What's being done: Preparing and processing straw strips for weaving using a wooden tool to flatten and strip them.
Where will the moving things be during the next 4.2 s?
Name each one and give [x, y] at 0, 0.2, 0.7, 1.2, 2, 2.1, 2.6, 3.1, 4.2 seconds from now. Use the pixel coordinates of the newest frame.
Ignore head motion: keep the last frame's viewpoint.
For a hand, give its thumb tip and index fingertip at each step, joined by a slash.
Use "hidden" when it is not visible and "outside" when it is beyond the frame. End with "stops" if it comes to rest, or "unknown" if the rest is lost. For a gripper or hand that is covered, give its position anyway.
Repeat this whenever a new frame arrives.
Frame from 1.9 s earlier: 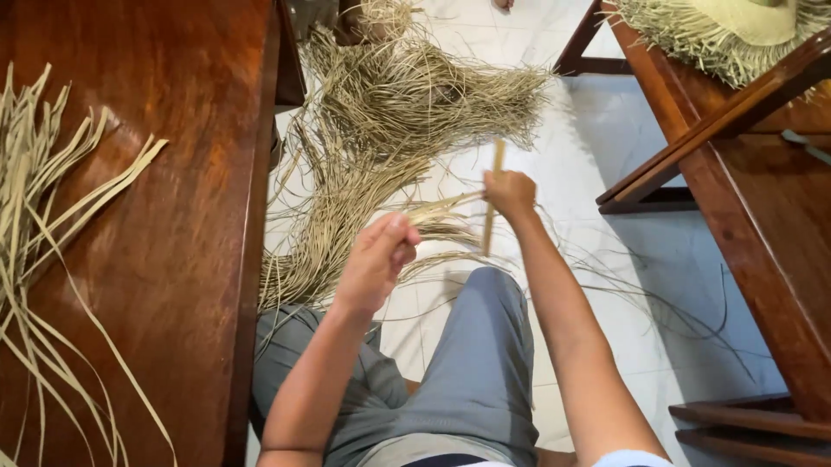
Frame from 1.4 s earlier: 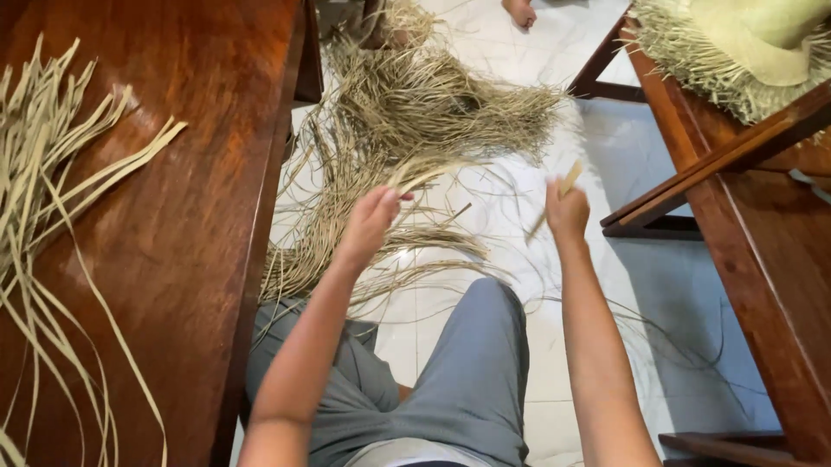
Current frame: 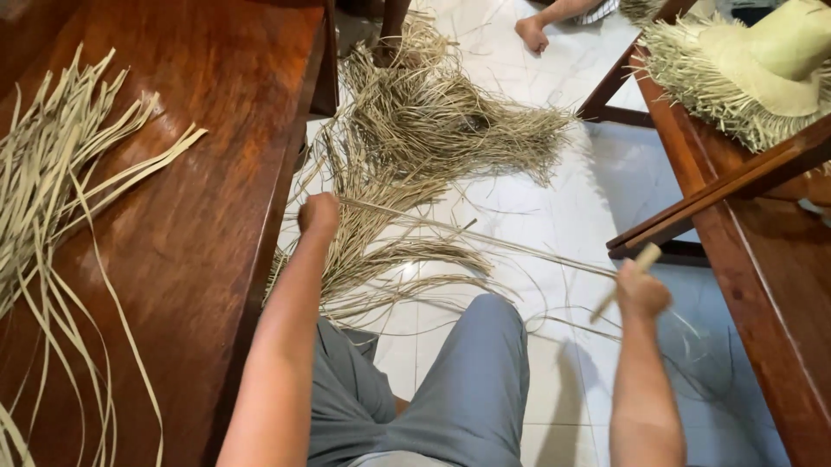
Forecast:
flat bamboo stick: [625, 283] [628, 278] [470, 181] [500, 185] [617, 257] [614, 210] [485, 199] [515, 199] [481, 237]
small bunch of straw strips: [467, 235] [394, 183] [449, 168] [479, 197] [435, 139] [439, 154] [467, 192] [479, 214] [456, 220]
left hand: [331, 204]/[330, 212] [330, 191]/[330, 199] [456, 178]/[443, 181] [469, 212]/[462, 218] [385, 142]/[383, 141] [413, 159]/[412, 164] [469, 205]/[460, 209] [455, 225]/[465, 250] [462, 236]/[453, 245]
right hand: [627, 263]/[635, 290] [633, 254]/[640, 272] [452, 166]/[465, 177] [486, 166]/[499, 187] [621, 241]/[630, 236] [607, 201]/[610, 181] [470, 179]/[489, 199] [502, 175]/[515, 195] [467, 213]/[488, 231]

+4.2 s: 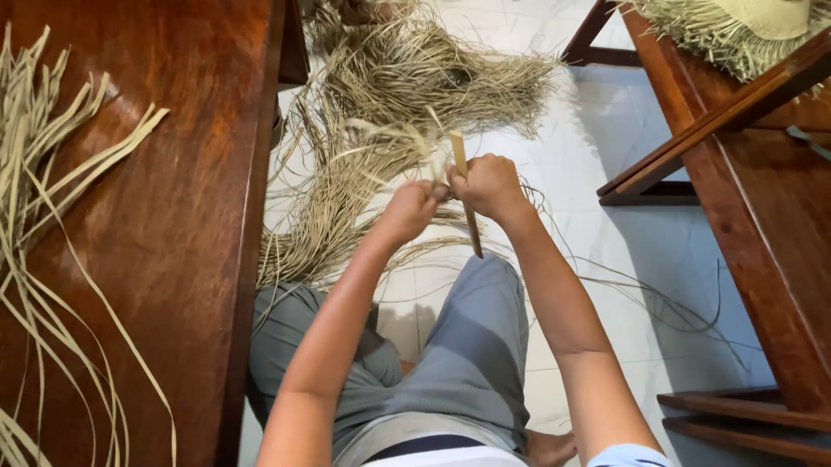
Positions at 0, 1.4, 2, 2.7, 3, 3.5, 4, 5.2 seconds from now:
flat bamboo stick: [466, 195] [533, 203] [521, 248] [492, 195] [488, 192] [489, 190] [527, 190] [480, 164]
small bunch of straw strips: [439, 179] [442, 192] [456, 183] [449, 202] [449, 204] [455, 209] [463, 211] [452, 193]
left hand: [446, 195]/[438, 206] [364, 189]/[373, 197] [430, 187]/[436, 184] [442, 208]/[440, 203] [446, 208]/[450, 212] [445, 211]/[454, 224] [442, 210]/[445, 219] [448, 204]/[457, 222]
right hand: [450, 170]/[473, 188] [532, 185]/[539, 198] [506, 241]/[499, 262] [453, 200]/[454, 189] [459, 196]/[455, 192] [459, 202]/[459, 200] [506, 185]/[489, 218] [464, 164]/[477, 189]

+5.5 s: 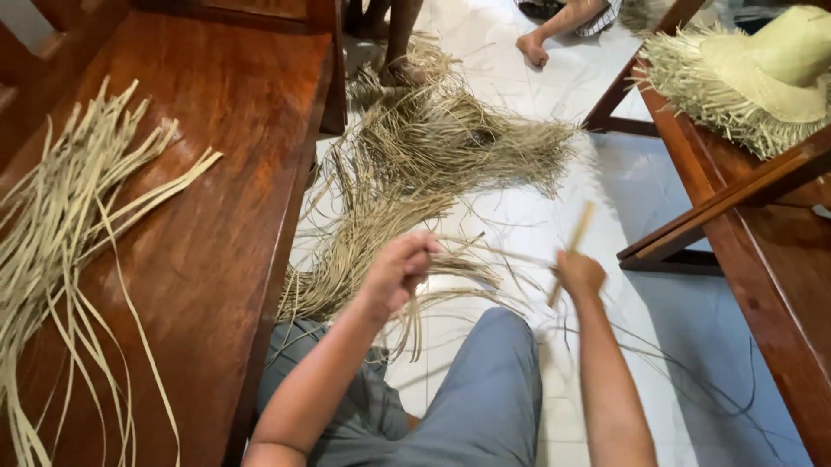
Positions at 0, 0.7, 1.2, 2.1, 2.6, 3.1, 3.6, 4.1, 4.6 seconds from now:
flat bamboo stick: [570, 254] [687, 314] [702, 352] outside [530, 158] [472, 181] [524, 186] [653, 343] [614, 258]
small bunch of straw strips: [487, 249] [437, 224] [420, 232] [422, 223] [469, 185] [457, 206] [490, 216] [518, 273] [431, 212]
left hand: [421, 233]/[438, 244] [431, 233]/[447, 239] [404, 240]/[422, 247] [414, 243]/[431, 249] [469, 208]/[473, 218] [466, 219]/[465, 220] [475, 232]/[471, 235] [399, 207]/[397, 212] [488, 243]/[491, 247]
right hand: [560, 256]/[568, 272] [646, 280]/[656, 280] [783, 372]/[742, 404] [720, 253]/[635, 268] [493, 164]/[483, 171] [451, 189]/[474, 205] [507, 188]/[524, 212] [650, 335]/[652, 357] [594, 248]/[574, 240]

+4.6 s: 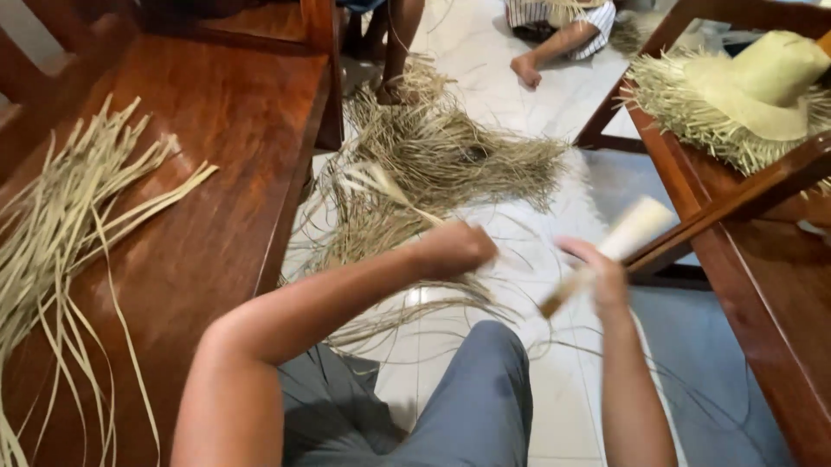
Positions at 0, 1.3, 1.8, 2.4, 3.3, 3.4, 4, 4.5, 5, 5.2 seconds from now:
flat bamboo stick: [602, 259] [595, 299] [581, 258] [485, 173] [635, 348] [630, 314] [518, 261] [576, 229] [648, 352] [615, 276]
small bunch of straw strips: [422, 215] [480, 252] [422, 199] [463, 196] [322, 226] [362, 191] [476, 258] [455, 229] [353, 198] [441, 246]
left hand: [478, 245]/[481, 249] [387, 212]/[384, 220] [405, 218]/[395, 222] [461, 203]/[461, 209] [260, 160]/[273, 160] [360, 176]/[382, 175] [473, 247]/[480, 263] [414, 229]/[418, 243] [331, 177]/[332, 187] [430, 240]/[440, 242]
right hand: [583, 250]/[563, 242] [590, 294]/[596, 310] [570, 260]/[565, 260] [459, 174]/[479, 196] [631, 346]/[632, 358] [622, 318]/[622, 324] [488, 231]/[480, 250] [563, 215]/[550, 233] [639, 342]/[636, 352] [589, 282]/[594, 269]

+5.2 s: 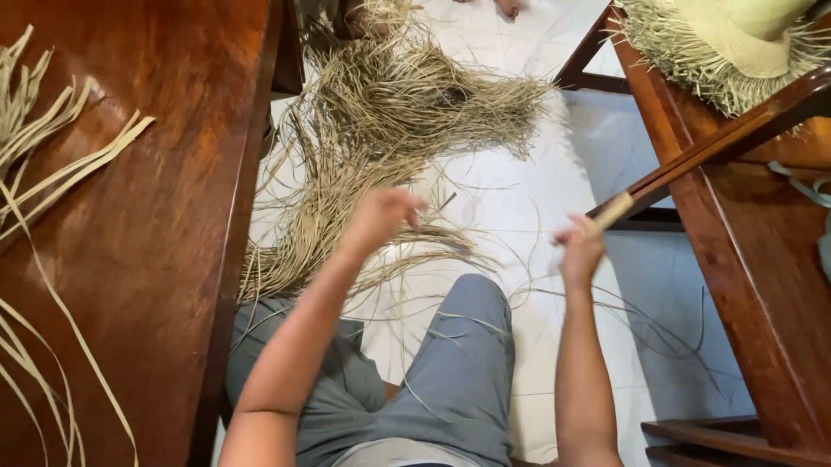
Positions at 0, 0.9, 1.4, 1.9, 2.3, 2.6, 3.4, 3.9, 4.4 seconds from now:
flat bamboo stick: [591, 231] [489, 190] [631, 286] [578, 215] [484, 241] [478, 211] [625, 262] [463, 157] [496, 168]
small bunch of straw strips: [422, 214] [461, 219] [484, 230] [401, 199] [421, 220] [394, 216] [224, 166] [440, 173] [457, 182]
left hand: [410, 208]/[421, 209] [443, 237]/[435, 245] [357, 181]/[361, 186] [452, 220]/[451, 223] [458, 252]/[462, 247] [440, 234]/[436, 241] [268, 133]/[244, 135] [435, 180]/[431, 188] [426, 181]/[438, 197]
right hand: [565, 237]/[570, 224] [473, 189]/[485, 212] [622, 278]/[628, 298] [564, 198]/[535, 203] [465, 220]/[461, 237] [452, 208]/[476, 230] [620, 264]/[623, 279] [439, 154]/[448, 174] [477, 163]/[492, 181]

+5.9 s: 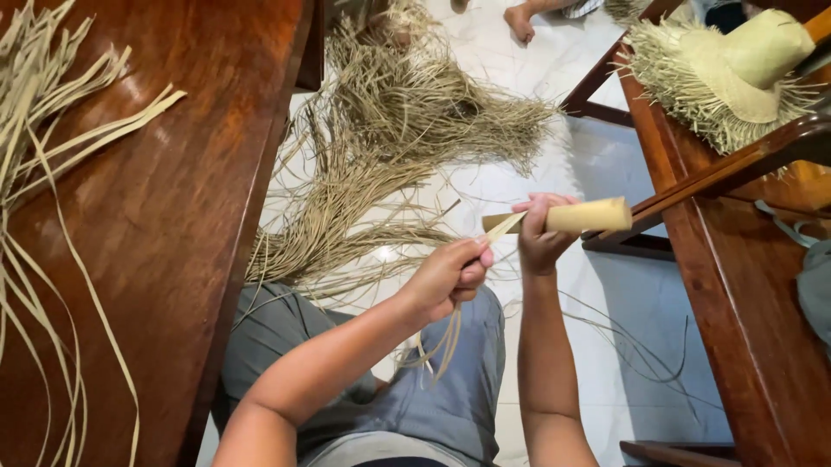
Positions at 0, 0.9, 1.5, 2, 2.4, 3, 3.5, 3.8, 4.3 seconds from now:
flat bamboo stick: [556, 218] [525, 254] [523, 213] [597, 324] [561, 286] [682, 295] [549, 287] [463, 277] [462, 276]
small bunch of straw strips: [497, 233] [474, 262] [482, 232] [478, 261] [303, 93] [609, 250] [480, 276] [516, 298] [520, 293]
left hand: [483, 239]/[489, 258] [459, 269]/[455, 274] [462, 243]/[468, 263] [315, 174]/[344, 186] [362, 193]/[355, 201] [416, 299]/[416, 296] [385, 297]/[382, 288] [437, 292]/[437, 289] [447, 291]/[438, 304]
right hand: [544, 195]/[547, 201] [510, 253]/[508, 230] [506, 205]/[506, 229] [592, 309]/[593, 327] [551, 282]/[543, 278] [662, 260]/[645, 258] [540, 294]/[541, 284] [439, 270]/[454, 283] [440, 267]/[460, 277]

